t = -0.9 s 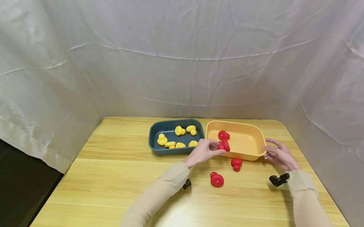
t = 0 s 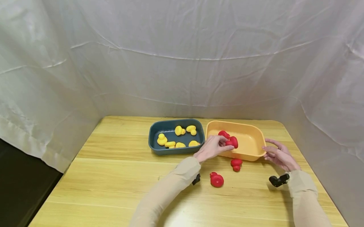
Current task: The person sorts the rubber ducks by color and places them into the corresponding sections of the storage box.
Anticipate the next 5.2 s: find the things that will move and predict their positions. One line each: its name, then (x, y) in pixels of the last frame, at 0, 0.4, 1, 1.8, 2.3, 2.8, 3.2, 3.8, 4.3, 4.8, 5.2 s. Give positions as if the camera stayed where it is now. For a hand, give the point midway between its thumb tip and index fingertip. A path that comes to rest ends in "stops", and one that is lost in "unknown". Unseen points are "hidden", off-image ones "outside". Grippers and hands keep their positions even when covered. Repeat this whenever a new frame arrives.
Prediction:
red rubber duck: (232, 143) (250, 150) stops
red rubber duck: (217, 180) (217, 180) (217, 180) (217, 180) (217, 180) (217, 179) (217, 179) (217, 176) (217, 172) (218, 166) (219, 162)
left hand: (233, 146) (233, 144) (219, 165) (217, 171) (217, 173) (218, 174) (218, 174) (217, 171) (217, 168) (218, 163) (218, 160)

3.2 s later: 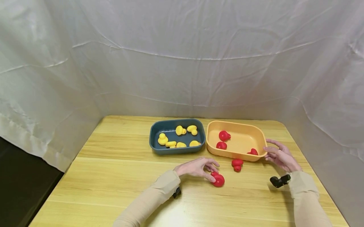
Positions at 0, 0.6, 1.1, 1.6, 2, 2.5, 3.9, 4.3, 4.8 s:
red rubber duck: (218, 180) (218, 176) (218, 172) (219, 166) (220, 162) (222, 156) (231, 145) (234, 144) (236, 145)
left hand: (218, 174) (218, 171) (218, 168) (218, 164) (219, 160) (221, 155) (232, 143) (234, 142) (235, 139)

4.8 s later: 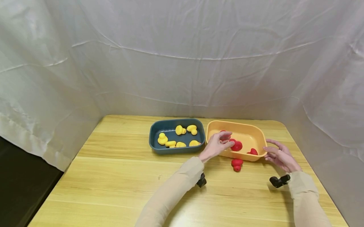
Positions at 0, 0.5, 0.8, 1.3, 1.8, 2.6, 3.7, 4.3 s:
red rubber duck: (237, 165) (237, 165) (237, 165) (237, 166) (236, 168) (236, 173) (234, 174) (232, 171)
left hand: (234, 139) (237, 161) (238, 168) (237, 169) (237, 170) (236, 172) (233, 172) (232, 171)

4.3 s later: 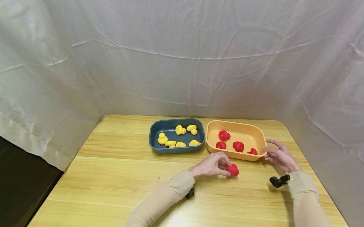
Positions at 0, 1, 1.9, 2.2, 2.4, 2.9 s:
red rubber duck: (232, 170) (226, 159) (218, 140) (215, 136) (214, 134) (214, 132)
left hand: (232, 170) (227, 159) (219, 139) (217, 136) (217, 134) (217, 131)

